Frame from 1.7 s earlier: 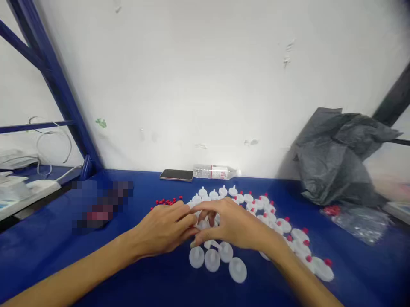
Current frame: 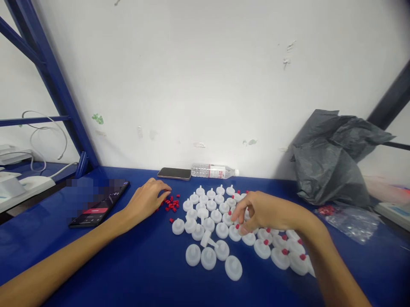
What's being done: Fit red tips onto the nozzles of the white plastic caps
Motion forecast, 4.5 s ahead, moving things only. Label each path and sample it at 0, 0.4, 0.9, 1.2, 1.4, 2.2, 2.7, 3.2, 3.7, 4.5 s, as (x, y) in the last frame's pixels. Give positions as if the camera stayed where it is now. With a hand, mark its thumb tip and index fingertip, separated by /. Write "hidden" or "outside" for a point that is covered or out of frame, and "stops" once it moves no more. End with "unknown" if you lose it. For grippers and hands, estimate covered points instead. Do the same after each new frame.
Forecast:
white cap with red tip: (229, 218) (229, 218) (229, 218) (229, 218) (229, 218) (229, 218) (229, 218) (225, 206) (201, 218) (226, 206)
white cap with red tip: (236, 232) (236, 232) (226, 212) (207, 220) (205, 222) (235, 215) (235, 232) stops
left hand: (169, 192)/(171, 193) (170, 193)/(170, 196) (173, 189)/(176, 191) (188, 221)/(195, 210) (190, 227)/(193, 225) (172, 188)/(173, 195) (169, 192)/(174, 192) (170, 191)/(175, 193) (191, 219)/(192, 218) (174, 189)/(176, 195)
right hand: (241, 237)/(235, 226) (239, 237)/(234, 228) (222, 205)/(225, 208) (200, 227)/(196, 198) (191, 240)/(187, 200) (227, 212)/(231, 213) (236, 227)/(236, 223) (226, 200)/(227, 204) (190, 231)/(187, 197) (224, 203)/(227, 206)

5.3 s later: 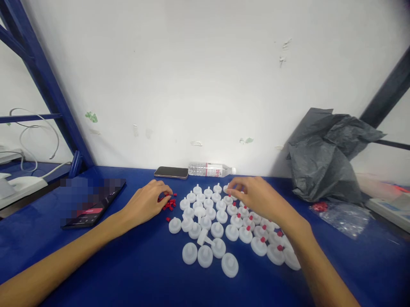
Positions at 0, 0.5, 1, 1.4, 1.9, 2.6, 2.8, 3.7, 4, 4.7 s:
white cap with red tip: (228, 200) (231, 199) (206, 205) (201, 217) (230, 188) (232, 207) stops
white cap with red tip: hidden hidden hidden hidden hidden hidden hidden (223, 188) (200, 202) (217, 190)
left hand: (169, 195)/(172, 197) (170, 188)/(171, 192) (186, 214)/(194, 202) (179, 216)/(190, 216) (169, 185)/(165, 195) (166, 189)/(167, 192) (166, 190)/(167, 193) (170, 190)/(177, 188) (186, 211)/(189, 198) (173, 191)/(161, 209)
right hand: (228, 190)/(228, 194) (233, 194)/(235, 198) (198, 216)/(199, 196) (188, 236)/(193, 224) (231, 181)/(230, 181) (229, 204)/(230, 208) (230, 205)/(229, 208) (223, 189)/(218, 186) (209, 206)/(186, 189) (218, 194)/(205, 176)

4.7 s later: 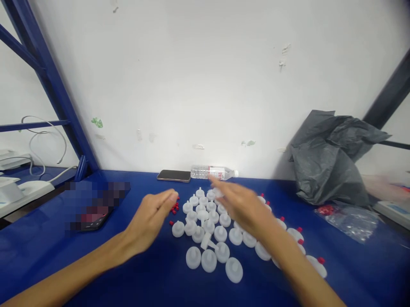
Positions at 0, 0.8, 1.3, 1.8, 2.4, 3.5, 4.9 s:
white cap with red tip: (219, 193) (231, 196) (235, 198) hidden hidden hidden hidden
white cap with red tip: hidden hidden hidden (232, 184) (197, 213) (239, 182) hidden
left hand: (176, 194)/(164, 212) (164, 190)/(164, 193) (166, 193)/(165, 198) (163, 186)/(161, 194) (187, 220)/(186, 219) (159, 176)/(152, 190) (163, 185)/(160, 197)
right hand: (221, 197)/(207, 179) (231, 194)/(228, 197) (231, 187)/(239, 202) (235, 184)/(227, 183) (200, 212)/(175, 199) (233, 183)/(232, 181) (238, 189)/(237, 193)

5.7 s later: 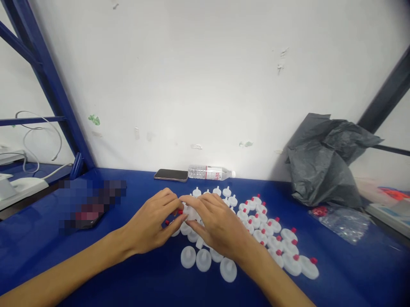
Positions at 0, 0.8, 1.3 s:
white cap with red tip: (191, 212) (259, 170) (247, 192)
left hand: (183, 214)/(179, 219) (166, 187)/(166, 191) (166, 194)/(167, 197)
right hand: (190, 222)/(182, 201) (253, 170)/(255, 171) (243, 188)/(240, 190)

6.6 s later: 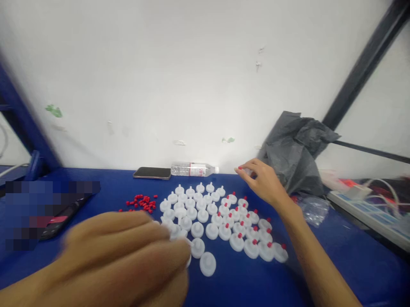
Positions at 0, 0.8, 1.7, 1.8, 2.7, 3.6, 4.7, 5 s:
white cap with red tip: (245, 173) (183, 224) (238, 183) (235, 186) hidden hidden hidden hidden
white cap with red tip: hidden hidden hidden hidden (215, 185) (231, 182) hidden hidden
white cap with red tip: hidden hidden hidden hidden hidden hidden (219, 188) (191, 214)
left hand: (162, 278)/(181, 267) (175, 225)/(170, 229) (153, 190)/(152, 196) (154, 194)/(155, 200) (155, 190)/(162, 188) (147, 179)/(143, 189) (152, 188)/(156, 193) (174, 217)/(181, 208)
right hand: (238, 170)/(238, 172) (167, 250)/(167, 205) (236, 178)/(237, 182) (234, 183)/(234, 187) (209, 182)/(213, 186) (228, 176)/(231, 180) (216, 184)/(216, 187) (181, 231)/(180, 198)

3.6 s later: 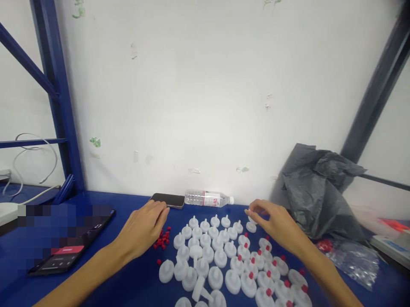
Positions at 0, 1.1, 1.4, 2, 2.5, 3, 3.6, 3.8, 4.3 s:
white cap with red tip: hidden (240, 225) (214, 256) (230, 236) (248, 232) hidden hidden hidden hidden
white cap with red tip: hidden hidden hidden hidden hidden hidden (268, 231) (256, 221) (212, 262)
left hand: (167, 209)/(162, 220) (171, 219)/(173, 226) (196, 259)/(203, 247) (178, 222)/(171, 244) (174, 222)/(169, 228) (172, 227)/(169, 233) (166, 221)/(170, 227) (172, 220)/(176, 221) (201, 276)/(203, 274)
right hand: (249, 210)/(251, 215) (237, 220)/(237, 222) (203, 277)/(201, 234) (222, 239)/(218, 222) (244, 223)/(244, 228) (252, 224)/(250, 228) (263, 227)/(269, 234) (250, 218)/(253, 221) (203, 294)/(201, 228)

